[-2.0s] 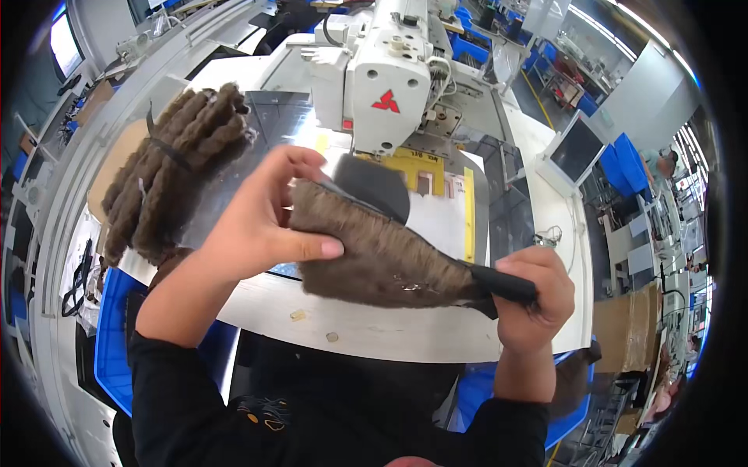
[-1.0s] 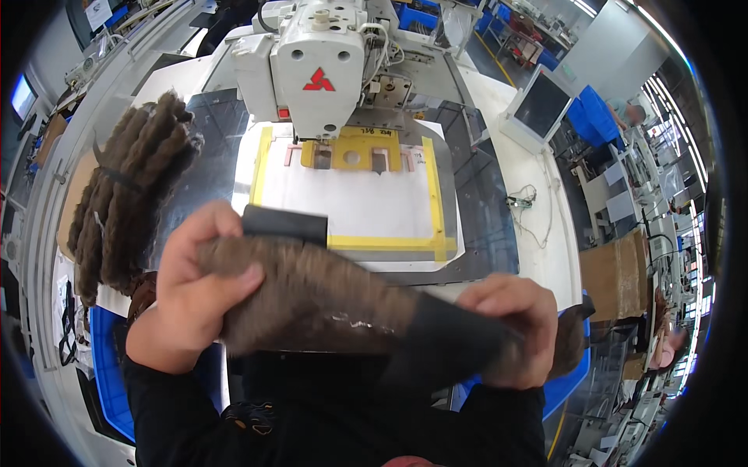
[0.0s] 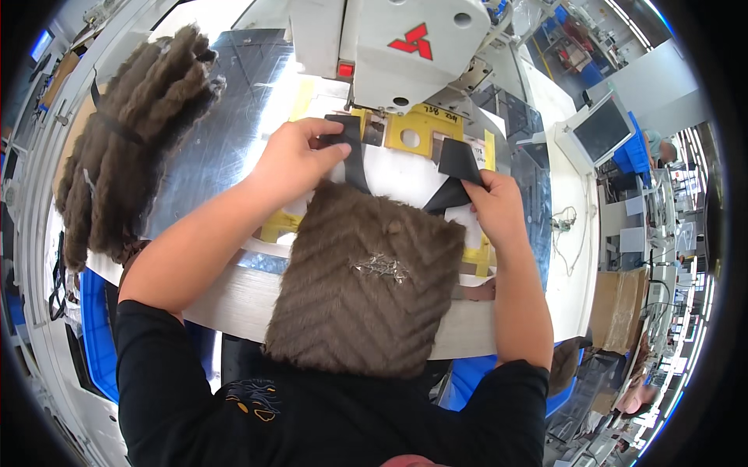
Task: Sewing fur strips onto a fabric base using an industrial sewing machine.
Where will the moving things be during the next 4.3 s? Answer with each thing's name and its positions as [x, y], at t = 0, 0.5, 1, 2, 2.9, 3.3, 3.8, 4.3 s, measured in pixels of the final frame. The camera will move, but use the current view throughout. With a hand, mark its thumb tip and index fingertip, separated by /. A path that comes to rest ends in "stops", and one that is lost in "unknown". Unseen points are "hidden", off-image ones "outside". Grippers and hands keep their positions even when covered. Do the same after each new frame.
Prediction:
brown chevron fur panel with black straps: [368, 280] [378, 261] [374, 247] [383, 235] [397, 209] [395, 210] [379, 222] [381, 215]
left hand: [345, 152]/[336, 136] [341, 117]/[332, 116] [321, 105]/[307, 81] [335, 165]/[334, 144] [319, 148]/[326, 124] [331, 156]/[336, 133] [335, 157]/[343, 139] [331, 153]/[334, 141]
right hand: [467, 188]/[463, 186] [476, 153]/[487, 174] [487, 159]/[493, 150] [463, 203]/[465, 189] [455, 184]/[462, 159] [466, 187]/[467, 163] [473, 186]/[471, 165] [467, 177]/[465, 158]

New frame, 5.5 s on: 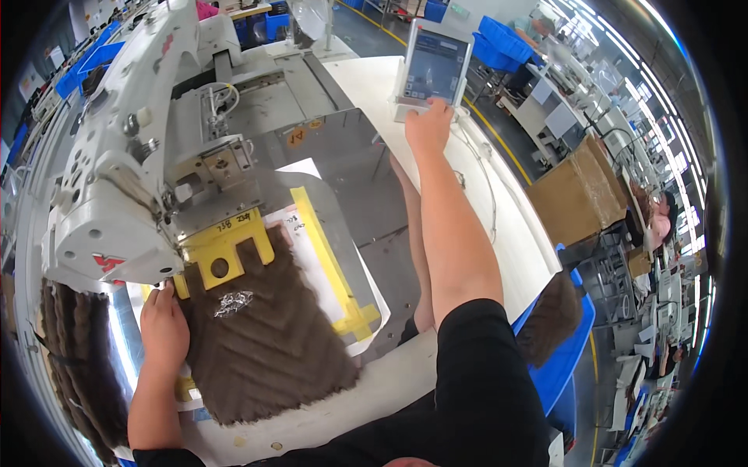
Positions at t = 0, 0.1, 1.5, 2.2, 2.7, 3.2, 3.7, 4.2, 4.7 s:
stuffed brown fur strip: hidden hidden [75, 374] [119, 342] [213, 352] [247, 389] [250, 409] [238, 402] [251, 409]
left hand: [171, 302]/[169, 285] [169, 301]/[167, 284] [84, 394]/[80, 389] [192, 396]/[163, 348] [117, 331]/[121, 303] [244, 431]/[210, 379] [242, 434]/[217, 409] [213, 400]/[211, 391] [213, 383]/[215, 364]
right hand: [413, 112]/[430, 102] [417, 115]/[438, 106] [313, 143]/[329, 145] [232, 406]/[178, 354] [380, 362]/[334, 342] [263, 407]/[241, 380] [269, 429]/[278, 411] [240, 413]/[260, 405] [234, 394]/[253, 386]

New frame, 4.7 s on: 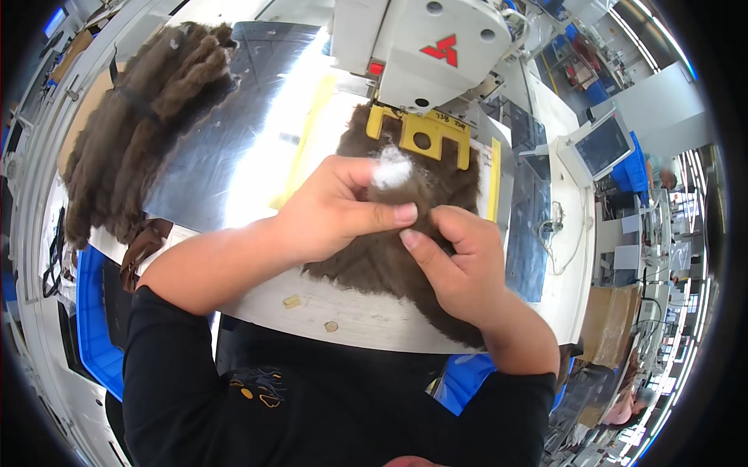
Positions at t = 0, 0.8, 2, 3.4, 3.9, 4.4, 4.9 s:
stuffed brown fur strip: [415, 263] [419, 261] [392, 215] [392, 245] [393, 255] stops
green thread snips on a string: [550, 225] [550, 225] hidden [457, 185] [457, 205] stops
left hand: [408, 216]/[418, 201] [413, 206]/[415, 199] [376, 122]/[378, 109] [403, 193]/[407, 184] [406, 213]/[409, 204] [410, 215]/[412, 204] [411, 213]/[416, 202]
right hand: [405, 240]/[428, 243] [405, 219]/[430, 227] [523, 186]/[523, 184] [446, 186]/[457, 175] [438, 205]/[453, 193] stops

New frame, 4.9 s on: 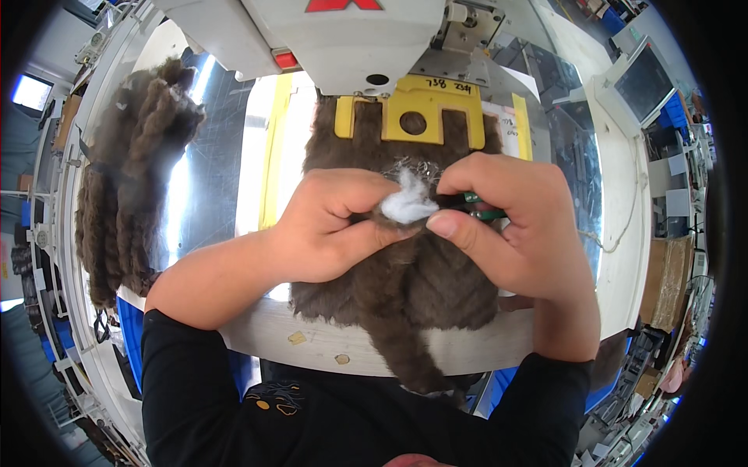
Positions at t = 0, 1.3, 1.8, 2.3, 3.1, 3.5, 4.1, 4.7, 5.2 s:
green thread snips on a string: [467, 205] [459, 211] [457, 212] [460, 207] [465, 216] [465, 218] stops
left hand: [404, 234]/[408, 218] [397, 230]/[399, 215] [389, 228]/[396, 210] [387, 226]/[383, 220] [402, 248]/[406, 234] [401, 249]/[407, 238] [403, 252]/[404, 243] [407, 253]/[408, 241] [409, 254]/[409, 240]
right hand: [435, 219]/[455, 201] [424, 225]/[448, 209] [419, 227]/[443, 211] [420, 219]/[446, 206] [429, 228]/[449, 208] [432, 235]/[446, 212] [428, 243]/[447, 213] [421, 244]/[437, 220] [420, 234]/[436, 218]

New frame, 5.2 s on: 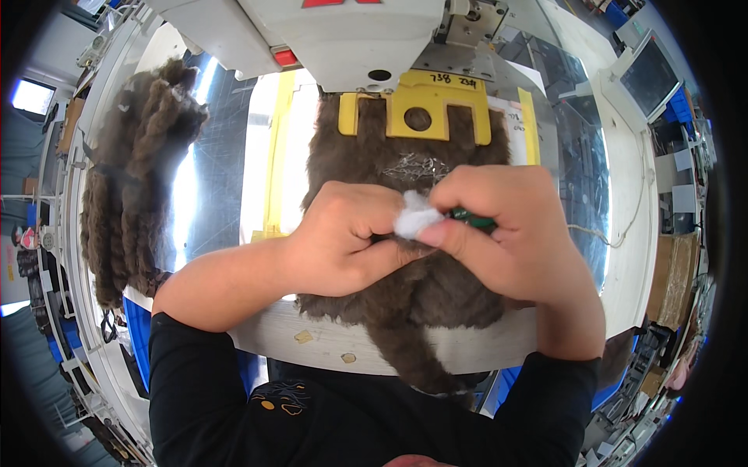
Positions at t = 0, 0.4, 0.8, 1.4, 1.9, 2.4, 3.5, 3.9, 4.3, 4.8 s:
stuffed brown fur strip: [389, 304] [392, 302] [392, 299] [397, 294] [399, 301] [400, 301] [400, 301] [399, 301] [400, 295] [378, 269]
green thread snips on a string: [467, 217] [508, 153] [548, 125] [503, 186] [478, 205] [487, 205] [465, 213] [481, 194] [480, 165] [479, 141]
left hand: [416, 253]/[416, 238] [411, 244]/[414, 234] [411, 239]/[412, 223] [405, 232]/[405, 216] [412, 241]/[417, 220] [412, 242]/[419, 223] [417, 243]/[410, 237] [414, 242]/[415, 228] [409, 231]/[412, 213] [370, 163]/[377, 158]
right hand: [427, 232]/[443, 217] [472, 156]/[469, 129] [501, 121]/[505, 125] [462, 181]/[476, 178] [442, 215]/[463, 205] [447, 214]/[469, 204] [431, 228]/[454, 211] [444, 206]/[467, 198] [471, 142]/[482, 132] [456, 152]/[457, 129]

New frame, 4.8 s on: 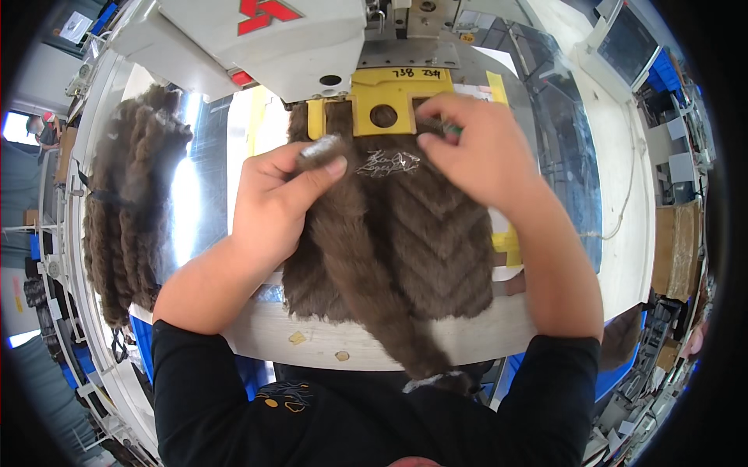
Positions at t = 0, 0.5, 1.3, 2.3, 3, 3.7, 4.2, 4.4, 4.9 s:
stuffed brown fur strip: [356, 266] [366, 265] [375, 251] [373, 225] [375, 223] [376, 223] [372, 220] [375, 222] [377, 230]
green thread snips on a string: [448, 131] [509, 91] hidden hidden hidden hidden hidden hidden hidden
left hand: [337, 165]/[346, 160] [349, 159]/[357, 151] [356, 136]/[366, 140] [329, 174]/[327, 148] [337, 191]/[347, 136] [332, 169]/[345, 144] [336, 156]/[341, 143] [329, 156]/[337, 137] [333, 164]/[346, 142]
right hand: [425, 145]/[425, 121] [498, 99]/[505, 87] [366, 197]/[355, 189] [368, 145]/[367, 138] [376, 161]/[367, 144] [383, 159]/[364, 135] [386, 149]/[368, 135] [378, 146]/[370, 136] [376, 151]/[373, 142]

